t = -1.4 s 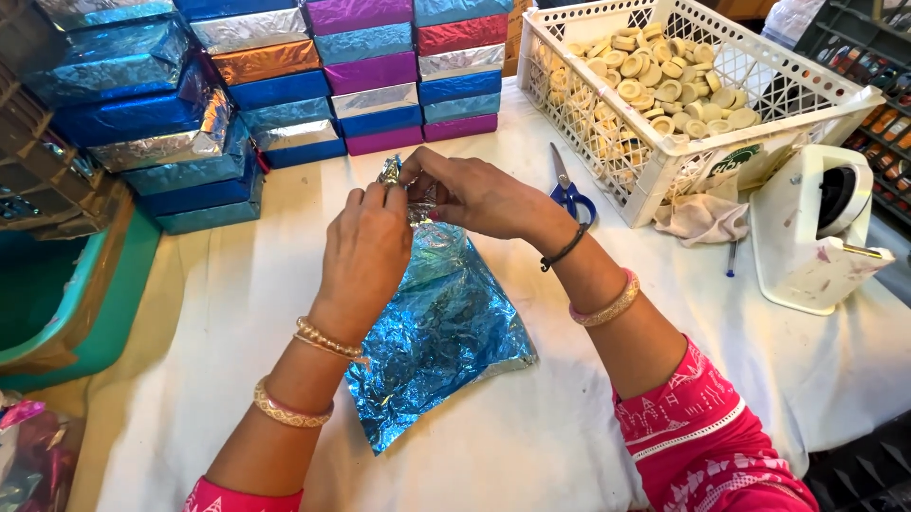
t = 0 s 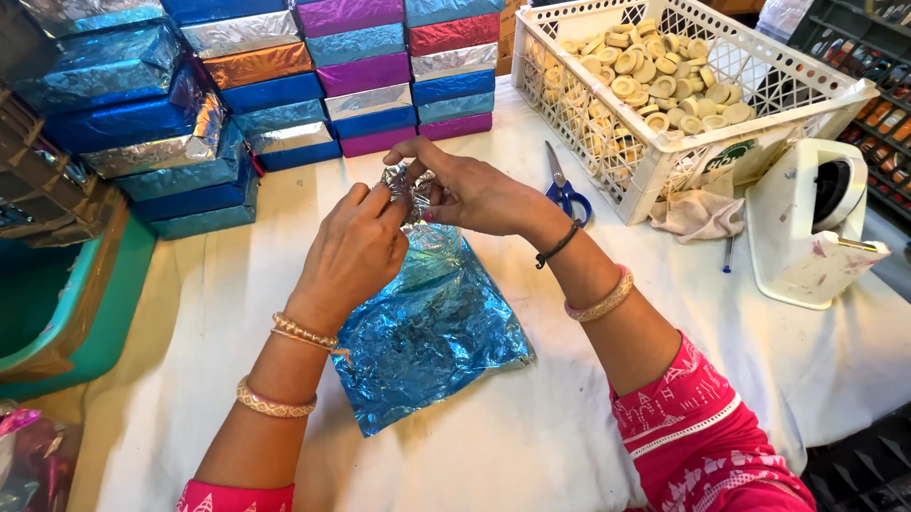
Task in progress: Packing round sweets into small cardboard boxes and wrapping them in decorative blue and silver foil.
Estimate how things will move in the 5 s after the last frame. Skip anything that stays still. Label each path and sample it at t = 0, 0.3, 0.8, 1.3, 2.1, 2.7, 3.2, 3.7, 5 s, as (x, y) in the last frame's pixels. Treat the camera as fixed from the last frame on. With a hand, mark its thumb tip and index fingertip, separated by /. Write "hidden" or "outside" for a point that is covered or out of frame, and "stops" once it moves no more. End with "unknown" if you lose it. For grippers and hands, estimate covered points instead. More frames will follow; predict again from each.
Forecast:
left hand: (400, 232)/(405, 208) (402, 234)/(403, 221) (391, 227)/(396, 193) (411, 239)/(409, 193) (420, 245)/(417, 208) (420, 243)/(416, 210) (390, 208)/(386, 183) (387, 196)/(358, 152) (383, 200)/(386, 196)
right hand: (425, 219)/(392, 158) (426, 214)/(394, 155) (430, 200)/(407, 164) (427, 199)/(408, 166) (419, 148)/(404, 126) (424, 124)/(437, 105) (413, 173)/(418, 147) (396, 189)/(406, 161) (407, 187)/(419, 177)

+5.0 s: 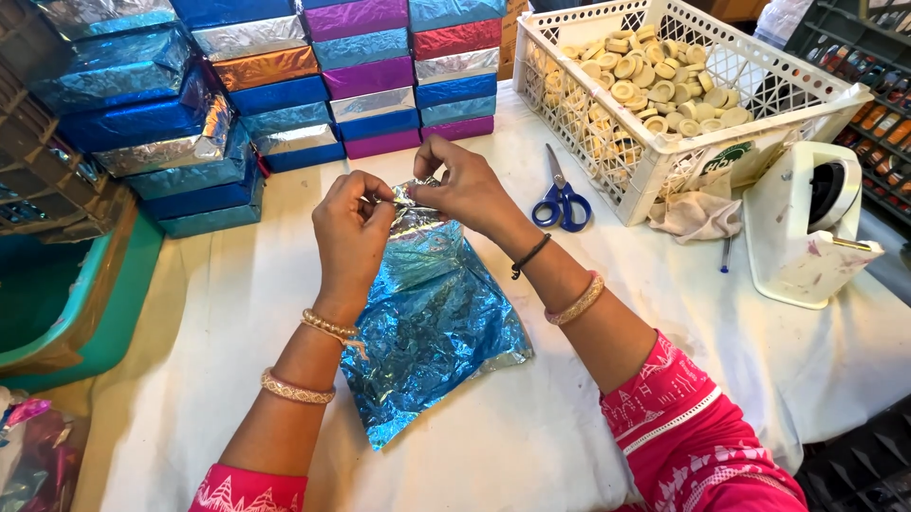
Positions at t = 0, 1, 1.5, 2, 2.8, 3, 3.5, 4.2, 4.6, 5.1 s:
left hand: (386, 202)/(389, 197) (397, 207)/(397, 199) (390, 220)/(393, 222) (373, 215)/(386, 199) (401, 246)/(405, 213) (402, 250)/(400, 216) stops
right hand: (410, 189)/(421, 180) (422, 202)/(422, 194) (433, 232)/(425, 210) (433, 234)/(429, 214) (428, 230)/(438, 210) (428, 226)/(435, 208) (639, 200)/(646, 192) (868, 225)/(881, 229) (866, 214)/(883, 218) (875, 221)/(884, 220)

